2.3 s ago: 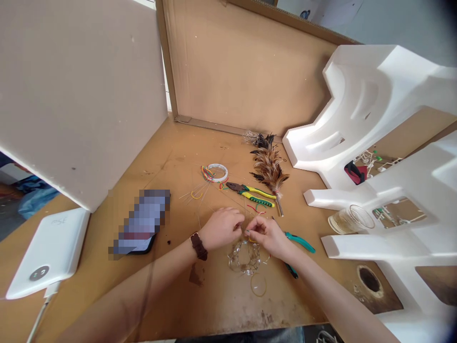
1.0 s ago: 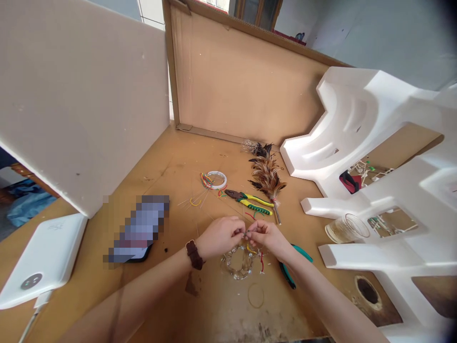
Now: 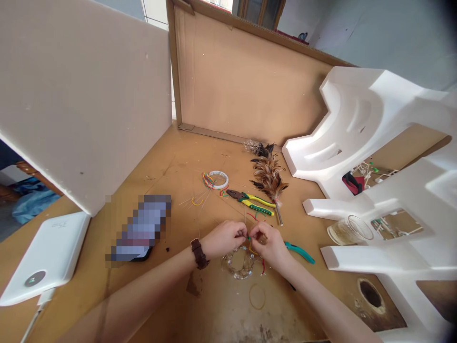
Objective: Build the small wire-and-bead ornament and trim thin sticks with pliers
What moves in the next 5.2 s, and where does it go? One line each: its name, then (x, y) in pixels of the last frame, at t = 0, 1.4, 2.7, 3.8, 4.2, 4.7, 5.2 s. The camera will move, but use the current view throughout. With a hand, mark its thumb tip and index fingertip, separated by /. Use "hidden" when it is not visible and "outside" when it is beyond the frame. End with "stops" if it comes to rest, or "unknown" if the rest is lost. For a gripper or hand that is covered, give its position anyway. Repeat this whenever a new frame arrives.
wire-and-bead ornament: (241, 260) (241, 259) (257, 255) (246, 251) (248, 249) (252, 243) (255, 235)
left hand: (246, 238)/(245, 242) (244, 236)/(245, 235) (231, 300)/(246, 278) (228, 267)/(224, 264) (231, 249)/(228, 254) (237, 234)/(235, 240) (237, 221)/(235, 225)
right hand: (254, 239)/(251, 238) (252, 236)/(248, 238) (288, 257)/(278, 241) (267, 233)/(263, 224) (263, 227)/(257, 218) (269, 225)/(268, 231) (273, 219)/(273, 228)

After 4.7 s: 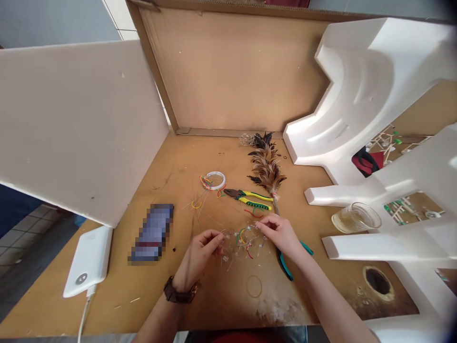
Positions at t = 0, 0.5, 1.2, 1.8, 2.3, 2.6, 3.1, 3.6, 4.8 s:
wire-and-bead ornament: (241, 243) (242, 236) (245, 218) (234, 245) (233, 226) (235, 226) (238, 227) (238, 225) (259, 255)
short red wire piece: (248, 212) (248, 212) (248, 212) (248, 212) (249, 212) (263, 214) (245, 234) (245, 237) (254, 231)
left hand: (224, 236)/(224, 241) (223, 224)/(224, 227) (243, 231)/(246, 230) (224, 238)/(222, 244) (224, 232)/(228, 233) (228, 231)/(230, 232) (234, 235)/(240, 237) (233, 248)/(244, 233) (253, 230)/(252, 235)
right hand: (257, 225)/(258, 229) (259, 219)/(261, 227) (248, 245)/(242, 223) (268, 225)/(261, 222) (258, 214)/(258, 217) (266, 217)/(266, 218) (244, 239)/(240, 238) (243, 234)/(238, 239) (256, 229)/(261, 234)

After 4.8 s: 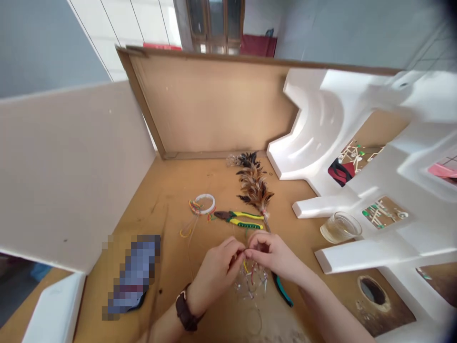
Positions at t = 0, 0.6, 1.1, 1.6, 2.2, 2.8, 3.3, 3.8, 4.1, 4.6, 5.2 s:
wire-and-bead ornament: (251, 278) (249, 226) (251, 234) (258, 237) (260, 242) (258, 243) (263, 236) (269, 249) (263, 249) (257, 250) (255, 249)
short red wire piece: (246, 252) (254, 229) (260, 211) (257, 215) (260, 224) (259, 217) (261, 216) (266, 223) stops
left hand: (244, 252)/(244, 257) (250, 212)/(251, 220) (251, 213)/(257, 207) (255, 216)/(254, 222) (257, 219)/(260, 213) (259, 218)/(261, 219) (251, 217)/(254, 220) (268, 225)/(268, 223) (266, 224)/(264, 224) (266, 223)/(263, 225) (256, 216)/(257, 210)
right hand: (247, 251)/(252, 255) (259, 208)/(252, 210) (260, 212)/(258, 215) (261, 212)/(261, 215) (262, 225)/(265, 227) (265, 220)/(263, 224) (280, 219)/(283, 221) (272, 225)/(274, 225) (268, 225)/(263, 215) (261, 230)/(261, 230) (265, 229)/(264, 227)

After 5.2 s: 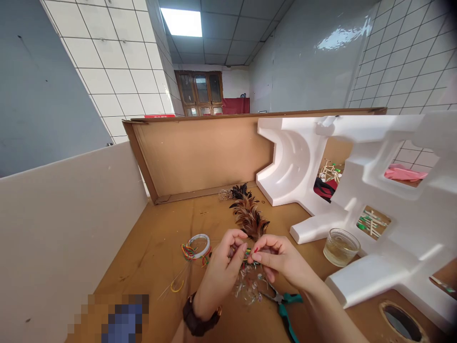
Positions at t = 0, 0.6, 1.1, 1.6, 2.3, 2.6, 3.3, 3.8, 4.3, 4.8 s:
wire-and-bead ornament: (248, 283) (259, 304) (259, 286) (259, 285) (256, 292) (257, 283) (256, 281) (260, 284) (257, 280) (255, 284)
left hand: (245, 245)/(247, 239) (253, 257)/(257, 260) (249, 257)/(252, 255) (249, 257)/(251, 260) (251, 258)/(252, 264) (251, 257)/(253, 257) (251, 257)/(252, 259) (252, 253)/(256, 246) (252, 253)/(254, 259) (251, 256)/(252, 258)
right hand: (254, 255)/(255, 256) (248, 268)/(247, 273) (256, 256)/(254, 256) (255, 259)/(253, 259) (254, 264)/(251, 266) (257, 256)/(256, 256) (256, 259)/(260, 256) (261, 255)/(261, 258) stops

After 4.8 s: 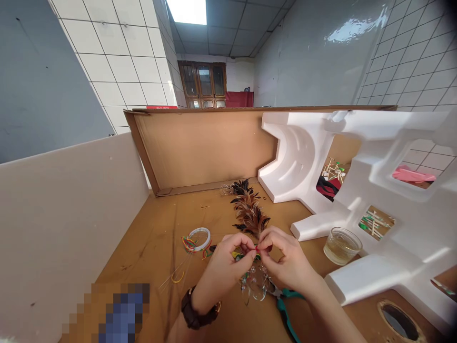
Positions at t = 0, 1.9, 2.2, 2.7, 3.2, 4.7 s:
wire-and-bead ornament: (257, 279) (267, 257) (268, 252) (271, 252) (256, 233) (259, 232)
short red wire piece: (257, 251) (268, 234) (272, 229) (269, 230) (252, 215) (254, 214)
right hand: (264, 251)/(262, 255) (278, 229)/(281, 228) (281, 224)/(285, 224) (276, 222)/(279, 223) (268, 238)/(267, 238) (275, 221)/(270, 224)

